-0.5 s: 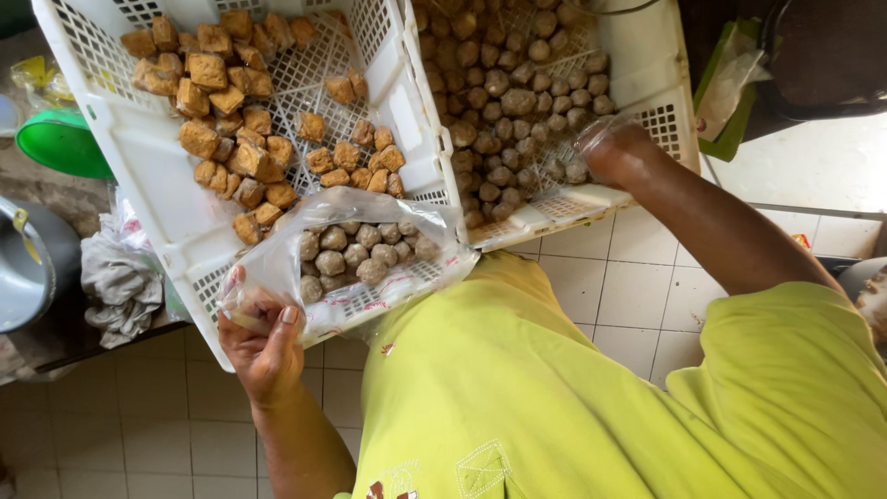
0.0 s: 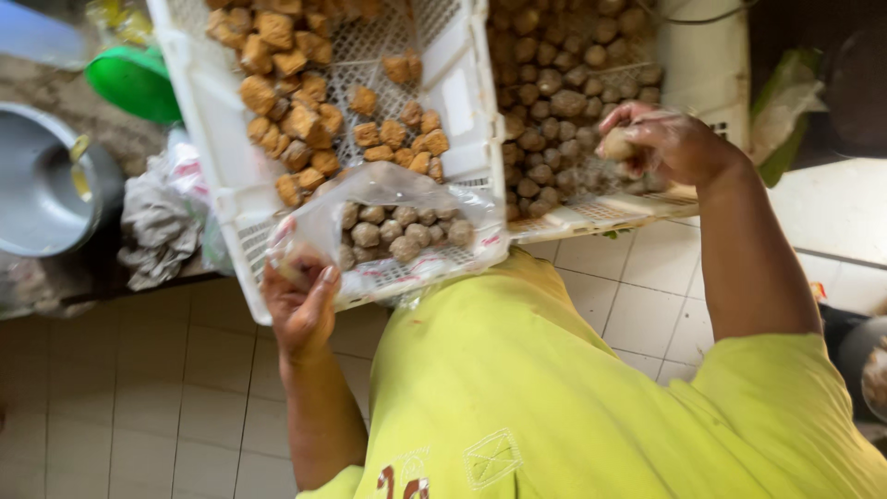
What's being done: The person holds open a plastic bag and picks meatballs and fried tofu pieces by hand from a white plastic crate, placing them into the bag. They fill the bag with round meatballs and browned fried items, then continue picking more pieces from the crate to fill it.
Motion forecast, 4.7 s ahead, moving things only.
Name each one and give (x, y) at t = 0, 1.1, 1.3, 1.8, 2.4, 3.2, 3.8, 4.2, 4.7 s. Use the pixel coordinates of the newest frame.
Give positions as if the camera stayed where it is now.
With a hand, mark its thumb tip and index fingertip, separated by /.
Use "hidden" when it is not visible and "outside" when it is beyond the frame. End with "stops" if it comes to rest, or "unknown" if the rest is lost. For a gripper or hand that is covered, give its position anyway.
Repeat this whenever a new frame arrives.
round meatball: hidden hidden hidden hidden hidden hidden (614, 147) (391, 257) hidden
left hand: (334, 269)/(292, 223) (321, 285)/(276, 239) (325, 282)/(281, 235) (328, 277)/(287, 227) (325, 277)/(283, 229) (327, 280)/(286, 230) (332, 280)/(293, 230) (324, 280)/(282, 229) (316, 284)/(271, 238)
right hand: (623, 130)/(603, 130) (548, 220)/(552, 209) (560, 188)/(565, 190) (427, 251)/(415, 213) (644, 153)/(640, 148) (516, 190)/(513, 186) (630, 130)/(595, 133) (405, 284)/(375, 246) (603, 33)/(618, 20)

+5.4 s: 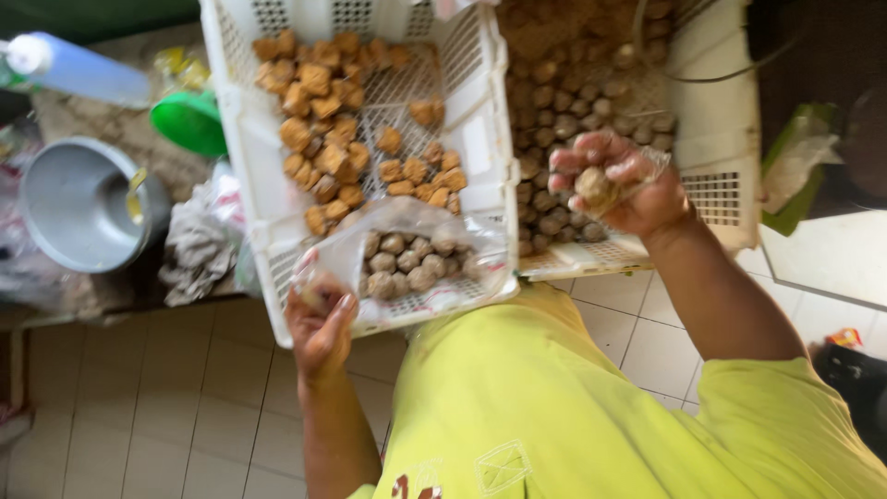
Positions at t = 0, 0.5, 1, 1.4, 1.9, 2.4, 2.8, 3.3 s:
round meatball: hidden hidden hidden hidden hidden (567, 91) (487, 254) hidden
left hand: (351, 299)/(319, 259) (343, 301)/(305, 256) (340, 303)/(301, 259) (341, 304)/(303, 258) (340, 301)/(301, 256) (344, 300)/(306, 254) (350, 296)/(314, 252) (337, 306)/(295, 262)
right hand: (618, 168)/(586, 147) (490, 186)/(485, 186) (610, 103)/(613, 91) (444, 298)/(415, 267) (530, 99)/(535, 96) (581, 60)/(551, 71) (481, 253)/(459, 249) (517, 158)/(507, 164)

